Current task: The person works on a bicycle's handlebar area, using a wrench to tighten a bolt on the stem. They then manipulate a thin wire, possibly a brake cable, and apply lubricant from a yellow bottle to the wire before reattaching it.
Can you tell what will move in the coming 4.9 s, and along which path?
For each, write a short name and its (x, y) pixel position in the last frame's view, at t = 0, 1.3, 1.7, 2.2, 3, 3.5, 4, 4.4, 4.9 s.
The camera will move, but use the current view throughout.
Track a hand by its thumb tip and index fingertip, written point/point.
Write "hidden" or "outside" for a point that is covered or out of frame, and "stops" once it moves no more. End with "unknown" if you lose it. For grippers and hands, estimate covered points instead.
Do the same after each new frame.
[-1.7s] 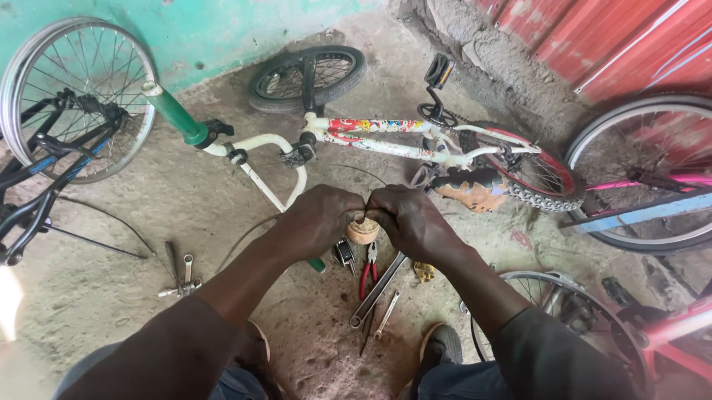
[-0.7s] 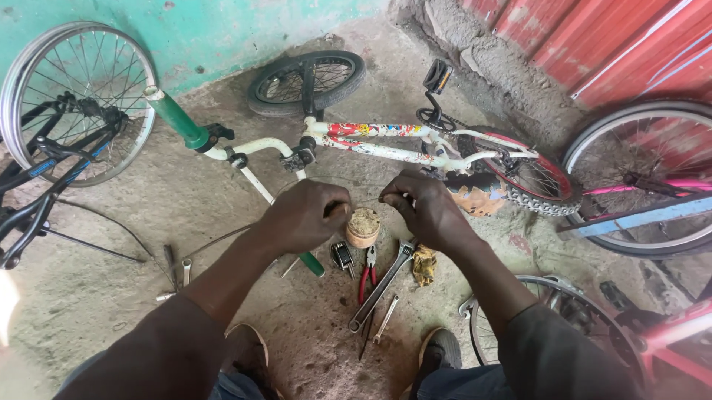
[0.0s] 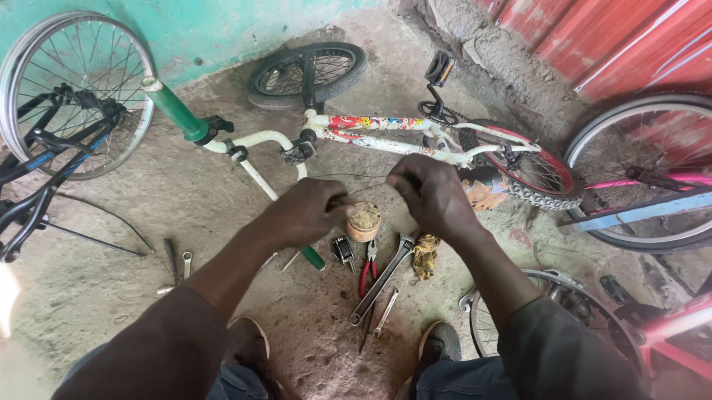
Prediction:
black brake cable housing: hidden (262, 208) (254, 210) (257, 206) (255, 215) (256, 216) (268, 224) (263, 212) (260, 214)
thin steel brake wire: (362, 176) hidden hidden (354, 167) (349, 175) (352, 180) (348, 179) (348, 181) (337, 173)
left hand: (340, 213)/(340, 214) (352, 204)/(366, 207) (356, 209)/(370, 208) (356, 206)/(366, 211) (354, 206)/(367, 204) (350, 210)/(364, 209) (355, 219)/(358, 224) (352, 203)/(359, 203) (356, 202)/(366, 207)
right hand: (390, 182)/(391, 184) (373, 211)/(376, 215) (371, 206)/(374, 213) (367, 203)/(370, 207) (368, 206)/(373, 214) (373, 212)/(380, 215) (373, 217)/(370, 216) (371, 208)/(375, 208) (374, 202)/(379, 208)

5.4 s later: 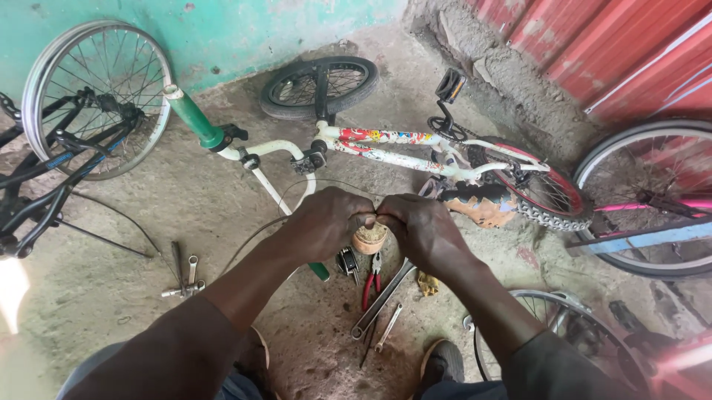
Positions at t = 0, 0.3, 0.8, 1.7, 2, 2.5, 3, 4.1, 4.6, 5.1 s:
black brake cable housing: (273, 222) (268, 212) (239, 201) (245, 198) (238, 193) (309, 197) (384, 201) (377, 244) (382, 247) (350, 257)
thin steel brake wire: (345, 183) (346, 187) (375, 186) hidden hidden hidden hidden (381, 143) (383, 142) hidden
left hand: (365, 219)/(370, 227) (362, 215)/(366, 224) (347, 205)/(358, 211) (351, 217)/(355, 214) (330, 191)/(344, 202) (381, 203)/(381, 185) (386, 173)/(384, 187) (404, 178)/(403, 174) (393, 176)/(391, 180) (391, 182)/(389, 185)
right hand: (378, 217)/(384, 223) (377, 214)/(383, 220) (398, 209)/(399, 211) (406, 229)/(402, 193) (414, 199)/(404, 199) (418, 215)/(412, 217) (388, 216)/(383, 227) (412, 193)/(405, 195) (408, 193)/(400, 204) (400, 203)/(394, 204)

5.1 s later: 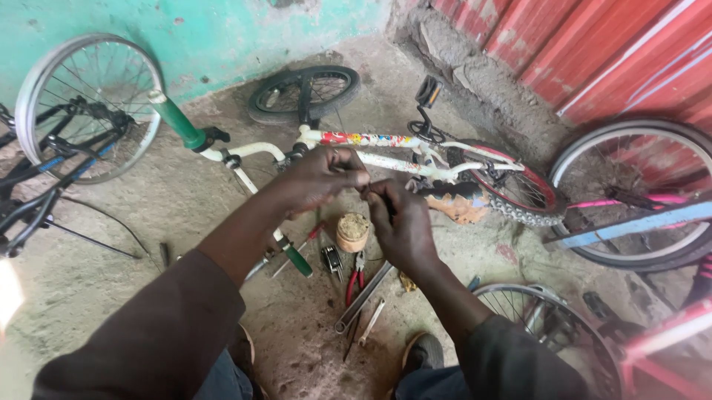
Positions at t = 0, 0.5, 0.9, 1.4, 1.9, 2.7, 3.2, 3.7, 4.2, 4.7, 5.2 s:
black brake cable housing: (325, 250) (416, 283) (498, 313) outside outside hidden hidden hidden hidden hidden hidden
yellow squeeze bottle with red cap: hidden hidden outside outside (572, 398) (376, 208) (368, 206) (412, 165) (479, 150) (484, 141) (468, 148)
left hand: (362, 178)/(362, 182) (433, 180)/(442, 178) outside outside outside/(627, 399) (356, 166)/(345, 176) (344, 152)/(337, 170) (344, 157)/(341, 140) (374, 182)/(404, 180) (383, 203)/(399, 204) (389, 207)/(400, 212)
right hand: (370, 197)/(365, 199) (597, 301)/(577, 275) outside outside outside/(576, 357) (374, 241)/(374, 187) (405, 185)/(359, 199) (403, 192)/(414, 166) (527, 147)/(490, 131) (498, 125)/(501, 123) (481, 117)/(475, 134)

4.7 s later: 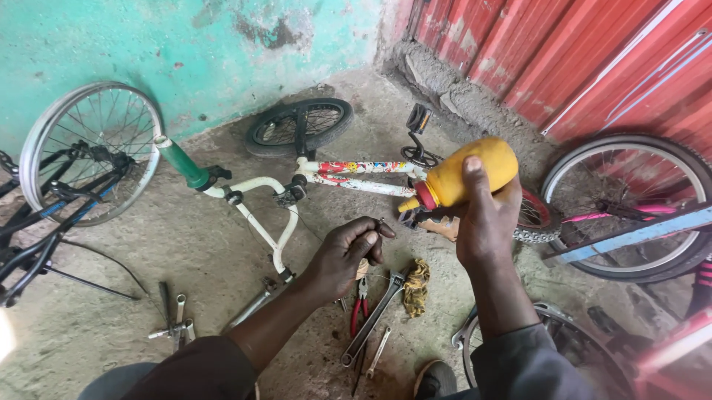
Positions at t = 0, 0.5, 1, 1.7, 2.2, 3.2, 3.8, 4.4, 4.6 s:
yellow squeeze bottle with red cap: (465, 176) (451, 181) (444, 178) (434, 183) stops
left hand: (375, 234)/(390, 234) (381, 237)/(391, 242) (378, 243)/(386, 248) (376, 245)/(383, 250) (376, 246)/(383, 249) (376, 246)/(383, 248) (377, 246)/(384, 249) (376, 246)/(383, 248) (343, 198)/(347, 203)
right hand: (477, 160)/(480, 157) (461, 152)/(457, 165) (447, 153)/(453, 162) (438, 159)/(443, 172) (441, 162)/(445, 174) (440, 162)/(443, 173) (440, 160)/(444, 174) (455, 153)/(437, 170) (470, 150)/(440, 165)

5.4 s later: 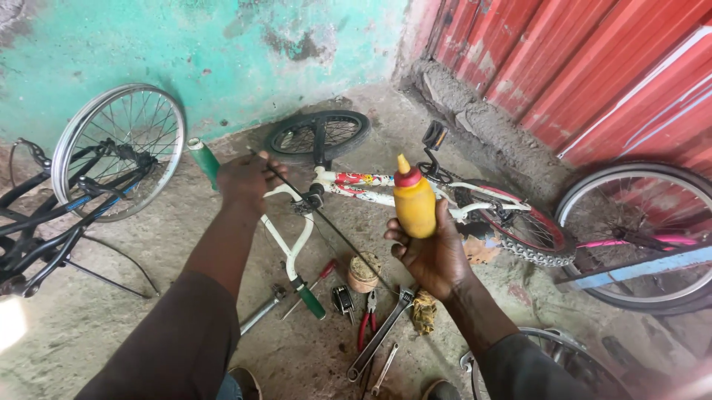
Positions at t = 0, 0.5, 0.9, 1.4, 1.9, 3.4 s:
black brake cable housing: (332, 226) (339, 216) (364, 243) (367, 256) (383, 255) (391, 319)
yellow squeeze bottle with red cap: (414, 202) (405, 192) (398, 209) (408, 201) (431, 195) (483, 154)
left hand: (257, 152)/(263, 159) (288, 186)/(294, 194) (307, 163)/(310, 164) (321, 150)/(322, 153) (319, 144)/(317, 146) (402, 203)/(418, 200)
right hand: (449, 198)/(402, 206) (442, 192)/(380, 197) (433, 203)/(365, 211) (435, 201)/(362, 208) (449, 199)/(375, 204) (507, 135)/(483, 142)

